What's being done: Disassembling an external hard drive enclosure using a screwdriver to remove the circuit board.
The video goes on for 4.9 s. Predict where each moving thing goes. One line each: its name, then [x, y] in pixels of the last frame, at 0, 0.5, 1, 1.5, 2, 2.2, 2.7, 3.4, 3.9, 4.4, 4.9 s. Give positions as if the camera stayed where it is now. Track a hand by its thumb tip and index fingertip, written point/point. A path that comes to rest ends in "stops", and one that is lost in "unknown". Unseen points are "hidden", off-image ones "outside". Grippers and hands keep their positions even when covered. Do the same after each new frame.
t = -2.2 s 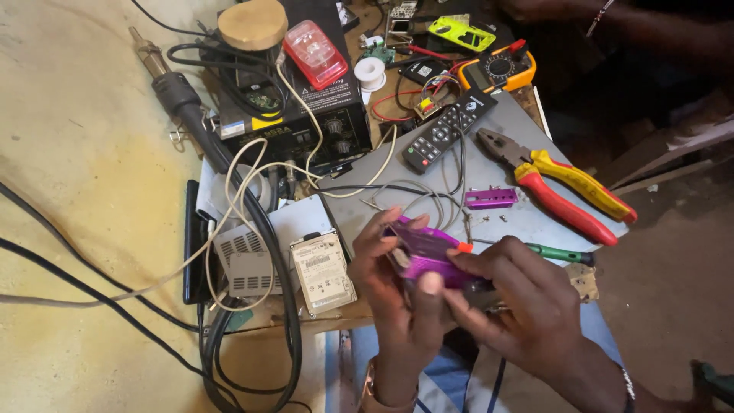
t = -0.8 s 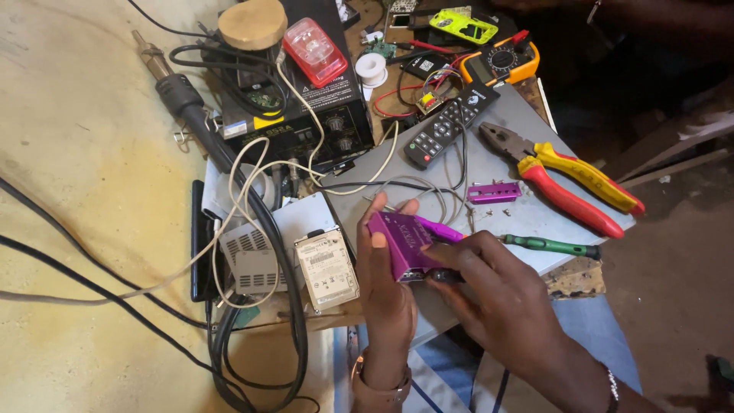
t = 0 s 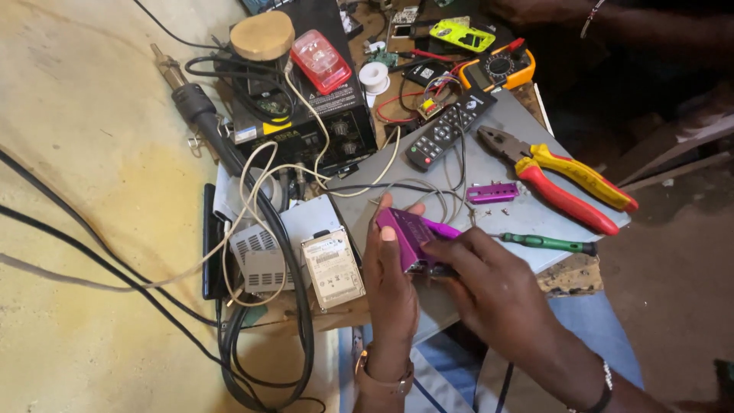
purple metal enclosure: [409, 239] [407, 241] [428, 247] [419, 270] [437, 281] [427, 273] [436, 291] [449, 289] [434, 257] [462, 266] [459, 273]
green circuit board: hidden hidden [398, 202] [416, 205] [467, 189] [489, 199] [459, 209] [478, 189] [497, 198] [518, 220] [508, 256]
black-handled screwdriver: [443, 270] [433, 269] [466, 241] [502, 209] [543, 174] [557, 168] [551, 176] [543, 188] [557, 172] [597, 193] [603, 256]
left hand: [385, 231]/[387, 197] [380, 234]/[381, 201] [416, 240]/[427, 214] [387, 247]/[421, 226] [412, 268]/[443, 217] [388, 270]/[438, 212] [414, 283]/[448, 219] [436, 287]/[457, 217] [442, 269]/[427, 219] [470, 289]/[447, 243] [466, 292]/[451, 255]
right hand: [443, 274]/[427, 248] [441, 277]/[426, 241] [448, 271]/[430, 220] [449, 211]/[437, 186] [492, 166]/[490, 170] [503, 163]/[499, 174] [487, 181]/[481, 169] [509, 198]/[516, 206] [533, 183]/[521, 162] [559, 209]/[550, 186] [560, 254]/[550, 227]

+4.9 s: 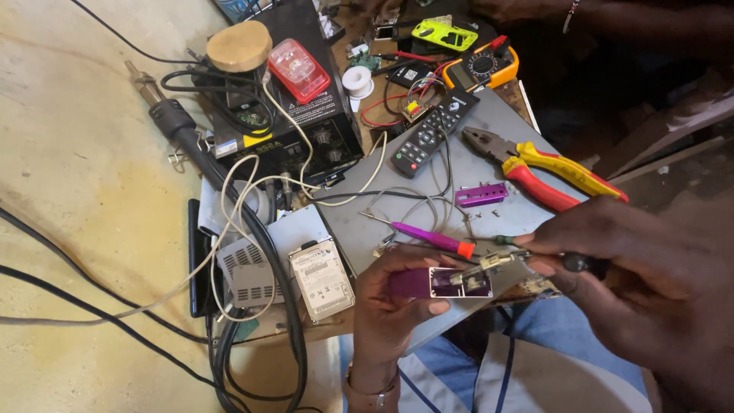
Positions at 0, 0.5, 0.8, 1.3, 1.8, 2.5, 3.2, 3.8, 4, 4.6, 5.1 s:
purple metal enclosure: [440, 283] [433, 280] [432, 280] [429, 281] [422, 280] [419, 284] [420, 287] [421, 287] [421, 288] [433, 287] [436, 293]
green circuit board: [486, 266] [481, 265] [482, 264] [466, 266] [462, 270] [465, 275] [453, 282] [456, 281] [452, 278] [465, 275] [474, 284]
black-handled screwdriver: [580, 264] [569, 260] [566, 259] [541, 263] [530, 267] [533, 280] [504, 288] [503, 260] [492, 268] [505, 271] [527, 273]
left hand: [448, 303]/[432, 265] [437, 301]/[421, 259] [436, 302]/[418, 257] [434, 301]/[417, 256] [425, 297]/[411, 252] [425, 299]/[413, 256] [433, 301]/[418, 262] [414, 298]/[414, 259] [417, 300]/[416, 258] [430, 296]/[425, 258] [431, 303]/[429, 265]
right hand: [538, 263]/[527, 235] [528, 268]/[518, 240] [521, 265]/[518, 233] [503, 268]/[493, 242] [496, 280]/[495, 254] [495, 291]/[495, 267] [480, 301]/[470, 280] [476, 273]/[454, 257] [464, 291]/[452, 267] [480, 283]/[478, 261] [496, 288]/[489, 267]

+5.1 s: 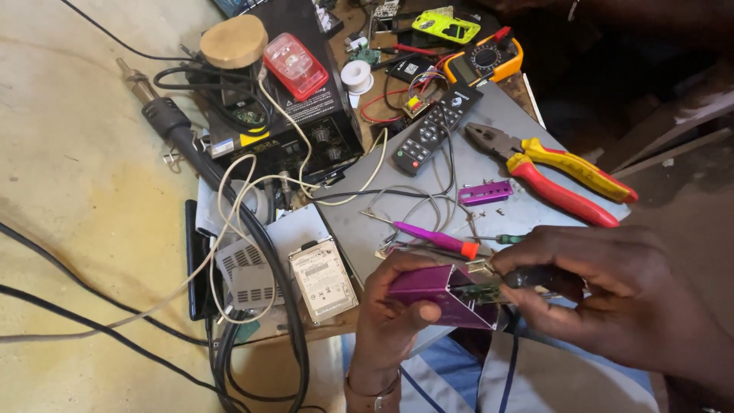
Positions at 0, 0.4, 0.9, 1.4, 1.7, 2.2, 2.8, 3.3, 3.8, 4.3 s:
purple metal enclosure: [439, 296] [441, 309] [424, 295] [416, 305] [415, 305] [411, 303] [408, 299] [407, 295] [410, 291] [423, 294]
green circuit board: [479, 289] [473, 311] [460, 293] [447, 307] [452, 312] [456, 315] [449, 308] [449, 301] [451, 295] [470, 299]
black-handled screwdriver: [536, 278] [526, 320] [511, 297] [502, 313] [490, 313] [484, 299] [481, 306] [487, 299] [491, 292] hidden
left hand: [435, 308]/[432, 266] [432, 324]/[438, 283] [408, 306]/[412, 262] [398, 310]/[408, 275] [389, 291]/[411, 265] [397, 287]/[416, 261] [396, 281]/[412, 258] [394, 279]/[408, 256] [397, 278]/[411, 253] [413, 281]/[419, 256]
right hand: [503, 293]/[495, 272] [520, 333]/[484, 299] [490, 313]/[476, 294] [480, 334]/[459, 301] [471, 383]/[438, 250] [458, 362]/[430, 265] [454, 341]/[427, 257] [444, 336]/[428, 250] [448, 328]/[434, 246] [498, 332]/[469, 251]

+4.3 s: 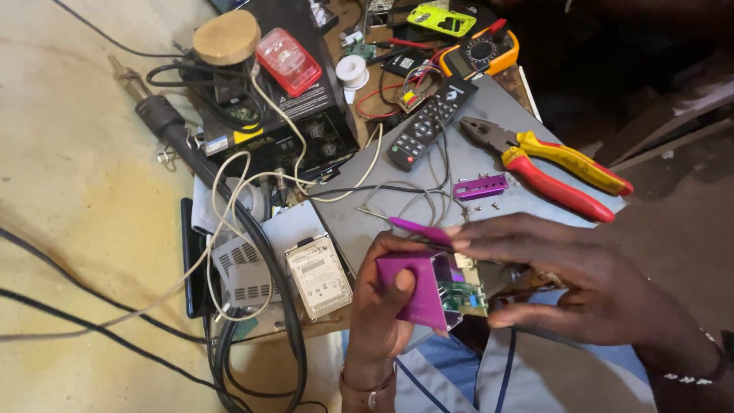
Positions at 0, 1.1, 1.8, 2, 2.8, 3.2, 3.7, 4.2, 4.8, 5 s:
purple metal enclosure: [417, 289] [418, 308] [408, 308] [402, 310] [410, 311] [412, 312] [407, 311] stops
green circuit board: [463, 294] [469, 325] [482, 340] [514, 346] [470, 339] [474, 338] [480, 342] [474, 337] [467, 333] [466, 333]
black-handled screwdriver: hidden [528, 331] [587, 361] [644, 353] [560, 352] [564, 349] [590, 365] [563, 357] [553, 348] [549, 338]
left hand: [407, 277]/[414, 251] [415, 301]/[419, 270] [395, 295]/[411, 268] [384, 291]/[403, 268] [394, 295]/[410, 267] stops
right hand: [491, 327]/[461, 246] [489, 368]/[467, 304] [546, 392]/[504, 302] [563, 401]/[552, 293] [509, 385]/[487, 301] [509, 385]/[483, 304] [539, 383]/[494, 310] [516, 379]/[481, 307] [508, 377]/[477, 302] [500, 380]/[474, 298]

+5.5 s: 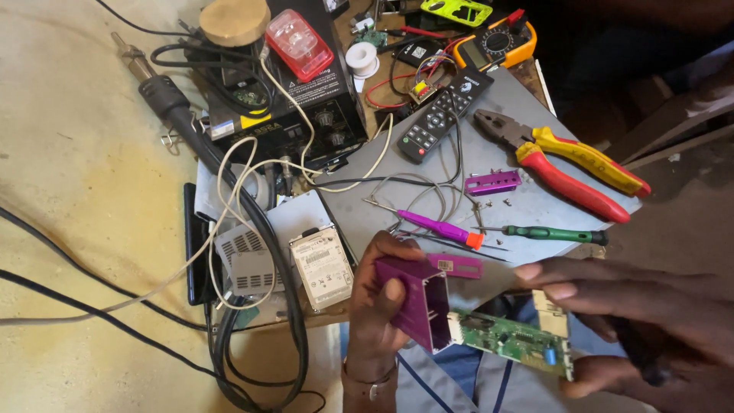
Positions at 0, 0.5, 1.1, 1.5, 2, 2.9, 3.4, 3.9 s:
green circuit board: [513, 340] [499, 342] [492, 344] [489, 342] [487, 340] [488, 337] [489, 336] [480, 337]
black-handled screwdriver: [638, 350] [608, 352] [597, 363] [589, 365] [583, 359] [584, 359] [578, 354] [562, 346]
right hand: [563, 391]/[547, 283] [550, 385]/[527, 290] [540, 395]/[518, 300] [528, 391]/[509, 306] [524, 384]/[506, 298] [530, 376]/[512, 300] [530, 377]/[505, 296] [527, 390]/[502, 291]

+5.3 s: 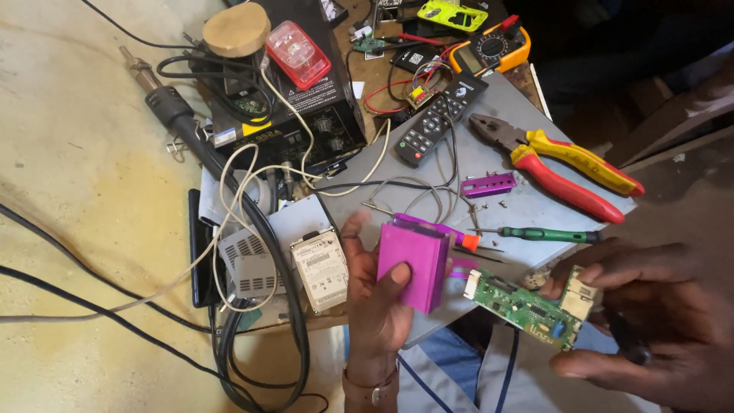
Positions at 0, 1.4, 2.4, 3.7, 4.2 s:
purple metal enclosure: [413, 265] [410, 251] [411, 246] stops
green circuit board: [530, 307] [480, 287] [470, 288] [472, 278] [474, 282]
black-handled screwdriver: [627, 338] [558, 312] [523, 309] [518, 298] [512, 312]
left hand: [404, 269]/[364, 217] [384, 251]/[385, 203] [389, 252]/[388, 206] [396, 252]/[390, 204] [397, 250]/[395, 204]
right hand: [559, 369]/[590, 277] [503, 326]/[527, 259] [477, 340]/[488, 264] [505, 314]/[481, 276] [510, 320]/[477, 294]

